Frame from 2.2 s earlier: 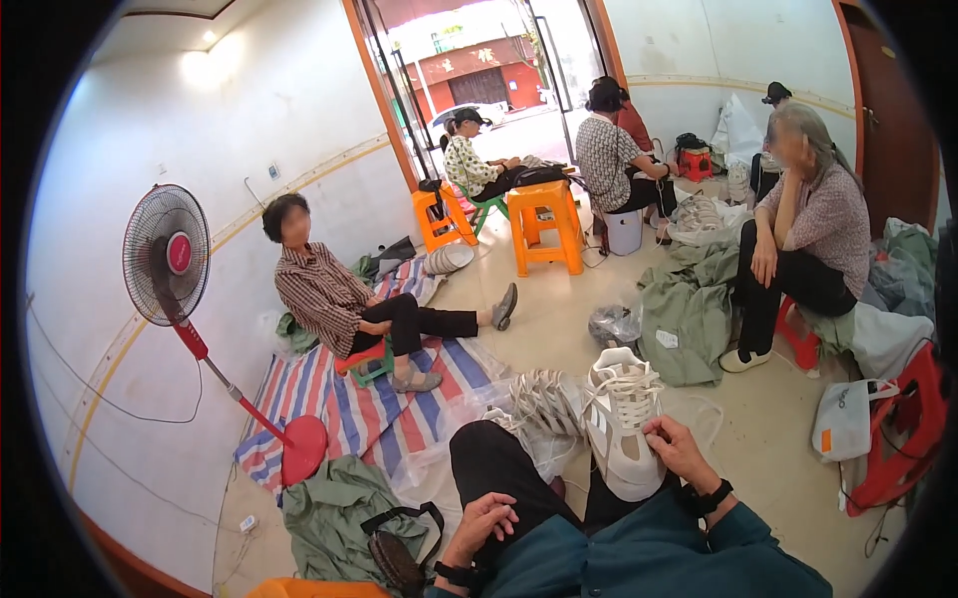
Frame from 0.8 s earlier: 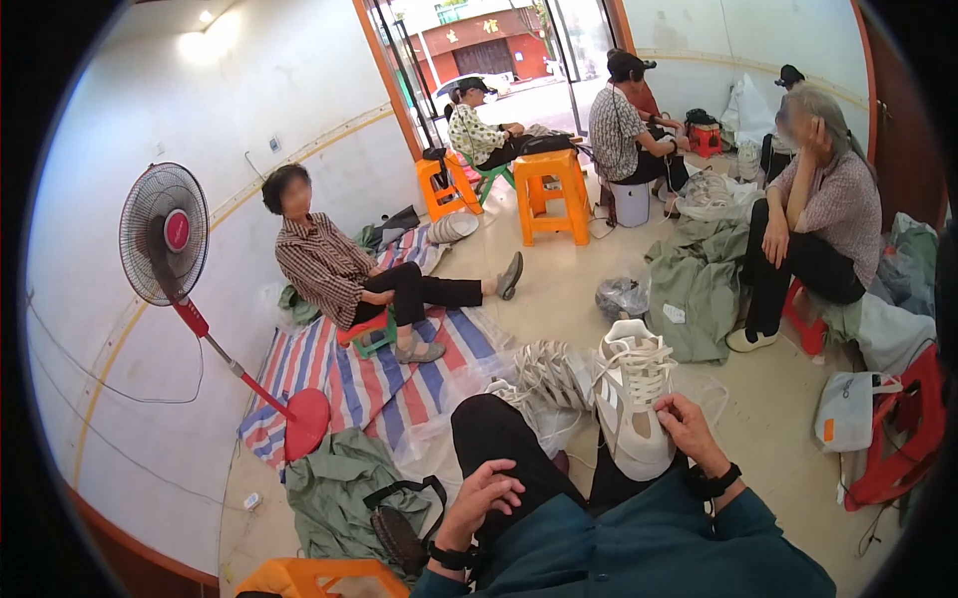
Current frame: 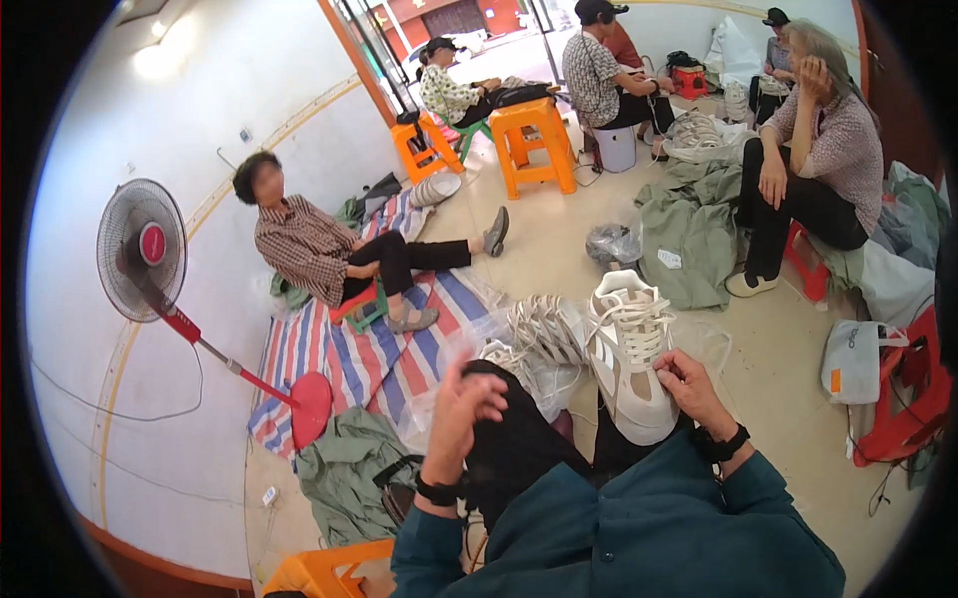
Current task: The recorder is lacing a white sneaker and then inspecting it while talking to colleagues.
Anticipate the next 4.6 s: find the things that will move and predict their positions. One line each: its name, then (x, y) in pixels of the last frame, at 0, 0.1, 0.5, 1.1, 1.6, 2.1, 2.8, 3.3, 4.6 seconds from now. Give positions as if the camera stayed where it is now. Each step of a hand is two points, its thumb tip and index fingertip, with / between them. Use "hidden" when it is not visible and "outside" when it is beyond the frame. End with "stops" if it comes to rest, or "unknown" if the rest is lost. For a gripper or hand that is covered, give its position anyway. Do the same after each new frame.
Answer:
left hand: (486, 382)/(472, 350) (509, 420)/(501, 390) (513, 468)/(518, 452) (502, 463)/(513, 449) (504, 462)/(516, 448) (502, 464)/(512, 451) (502, 465)/(513, 451) (502, 463)/(513, 449) (515, 461)/(528, 444)
right hand: (660, 373)/(657, 369) (661, 372)/(658, 369) (658, 371)/(655, 366) (658, 372)/(655, 364) (660, 369)/(657, 363) (668, 340)/(655, 321) (643, 369)/(636, 361) (640, 372)/(634, 361) (650, 367)/(645, 359)

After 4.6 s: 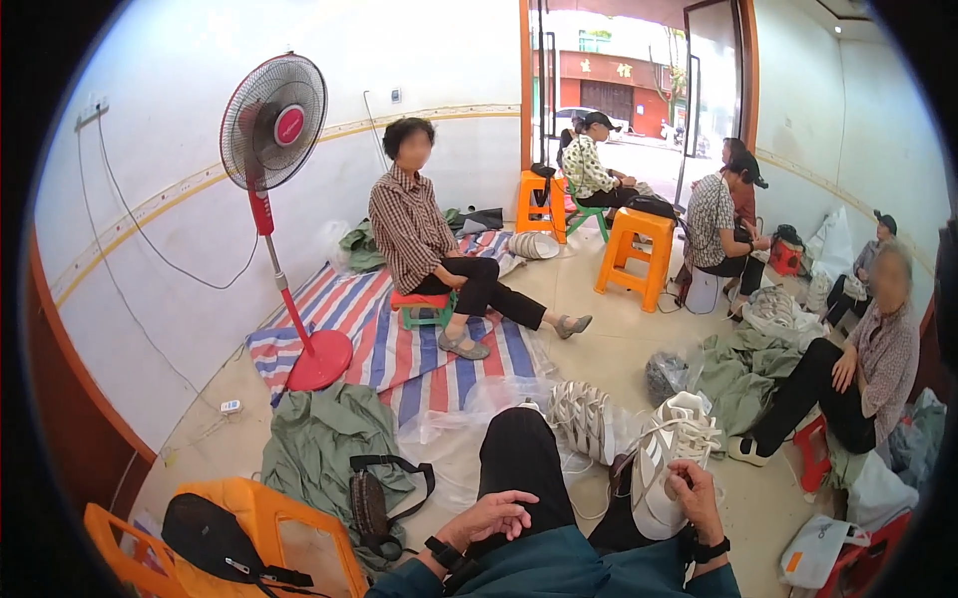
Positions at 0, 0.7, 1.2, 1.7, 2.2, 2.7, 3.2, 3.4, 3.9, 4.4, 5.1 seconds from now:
left hand: (521, 509)/(536, 500) (525, 508)/(539, 500) (524, 509)/(538, 501) (524, 509)/(538, 501) (524, 507)/(538, 499) (528, 509)/(542, 500) (528, 510)/(542, 502) (526, 515)/(541, 507) (516, 507)/(528, 501) (616, 446)/(625, 438) (644, 423)/(651, 415)
right hand: (672, 478)/(671, 470) (676, 474)/(673, 467) (676, 475)/(674, 468) (676, 475)/(674, 469) (676, 473)/(673, 466) (678, 475)/(675, 468) (680, 474)/(678, 466) (681, 480)/(679, 473) (687, 470)/(681, 466) (710, 454)/(705, 450) (690, 412)/(678, 417)

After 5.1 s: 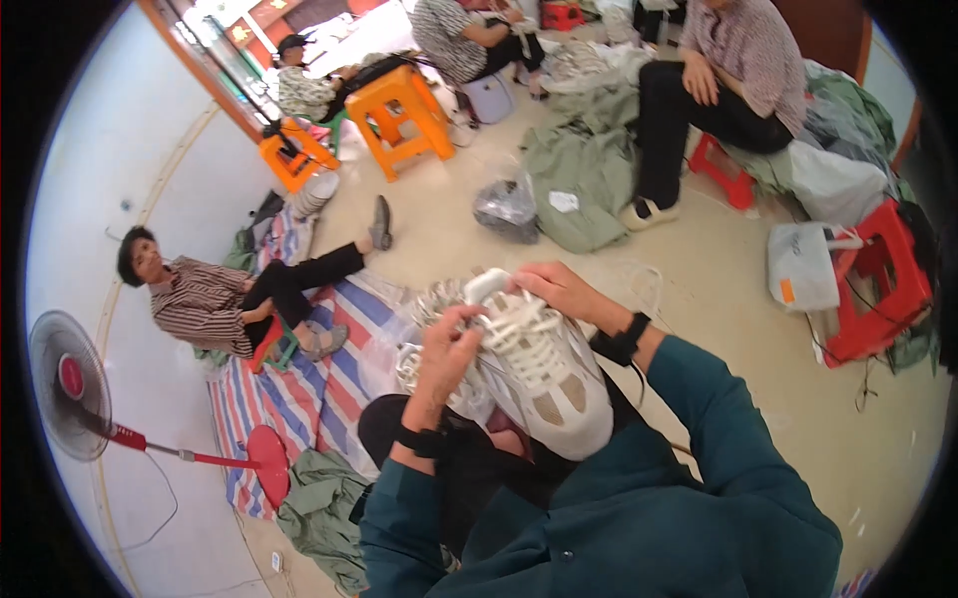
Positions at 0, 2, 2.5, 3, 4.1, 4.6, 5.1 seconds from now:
left hand: (477, 333)/(480, 315) (485, 329)/(484, 316) (485, 331)/(488, 322) (475, 374)/(467, 354) (454, 473)/(459, 469) stops
right hand: (519, 279)/(513, 292) (509, 299)/(504, 303) (522, 292)/(512, 308) (532, 291)/(514, 298) (529, 285)/(508, 287) (531, 283)/(511, 286) (539, 286)/(518, 287)

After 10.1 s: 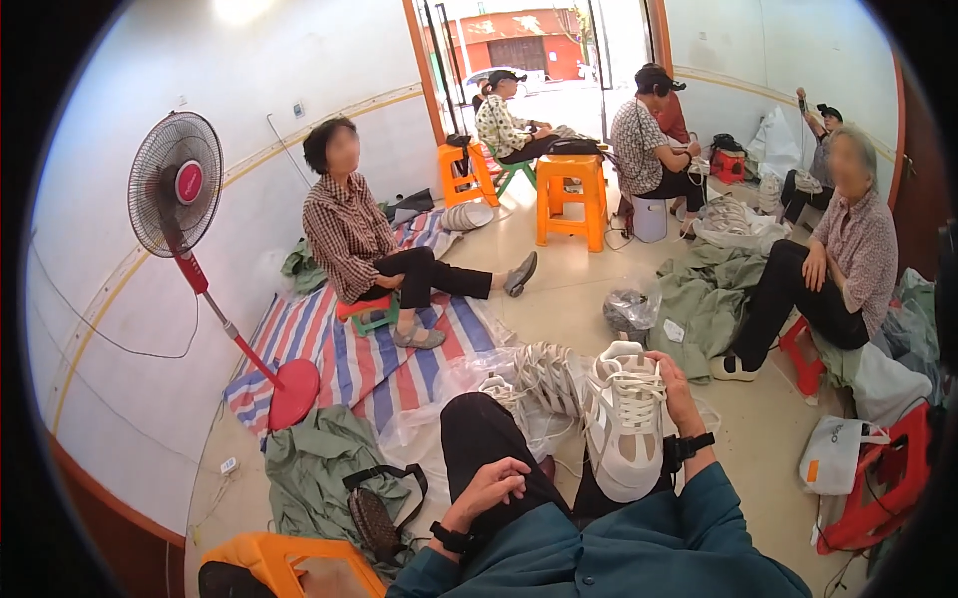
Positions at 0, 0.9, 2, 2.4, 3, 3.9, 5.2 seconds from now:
right hand: (663, 359)/(647, 357) (662, 357)/(646, 356) (663, 358)/(646, 357) (663, 357)/(646, 355) (658, 360)/(643, 357) (656, 359)/(641, 357) (644, 369)/(628, 365)

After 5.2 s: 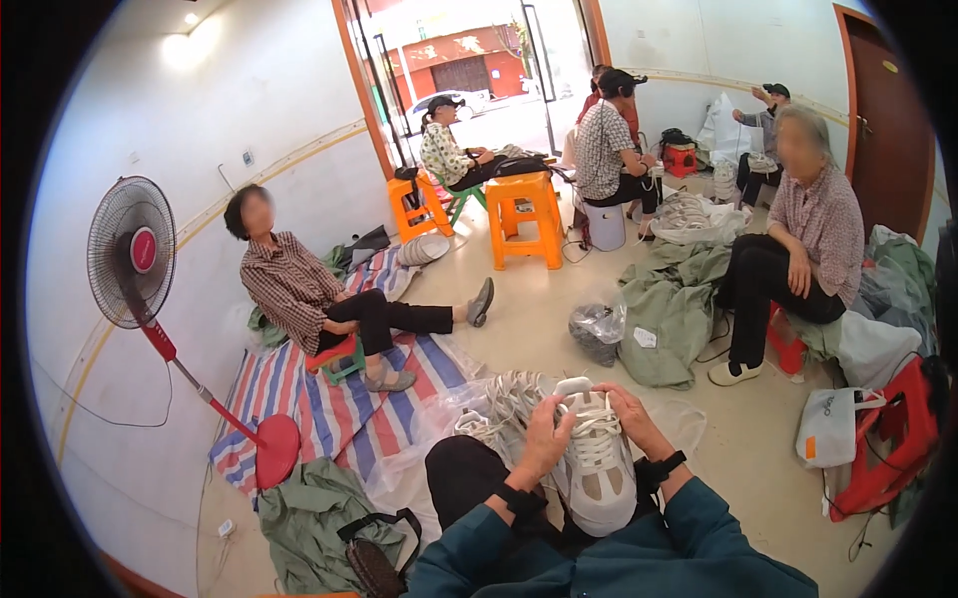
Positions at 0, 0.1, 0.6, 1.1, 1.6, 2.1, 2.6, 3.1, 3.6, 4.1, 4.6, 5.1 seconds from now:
left hand: (569, 415)/(560, 397) (569, 417)/(560, 399) (574, 420)/(566, 402) (561, 410)/(557, 397) (578, 411)/(574, 400) (567, 416)/(568, 402) (563, 414)/(564, 400) (556, 416)/(559, 410) (560, 416)/(567, 413) (557, 413)/(567, 413) (557, 412)/(569, 412) (549, 414)/(566, 418)
right hand: (610, 393)/(594, 391) (612, 394)/(595, 393) (615, 395)/(599, 394) (617, 402)/(602, 401) (632, 406)/(618, 404) (632, 406)/(616, 406) (627, 397)/(611, 398) (625, 401)/(608, 401) (617, 345)/(608, 325) (557, 404)/(545, 396) (600, 397)/(588, 396) (611, 390)/(591, 394)

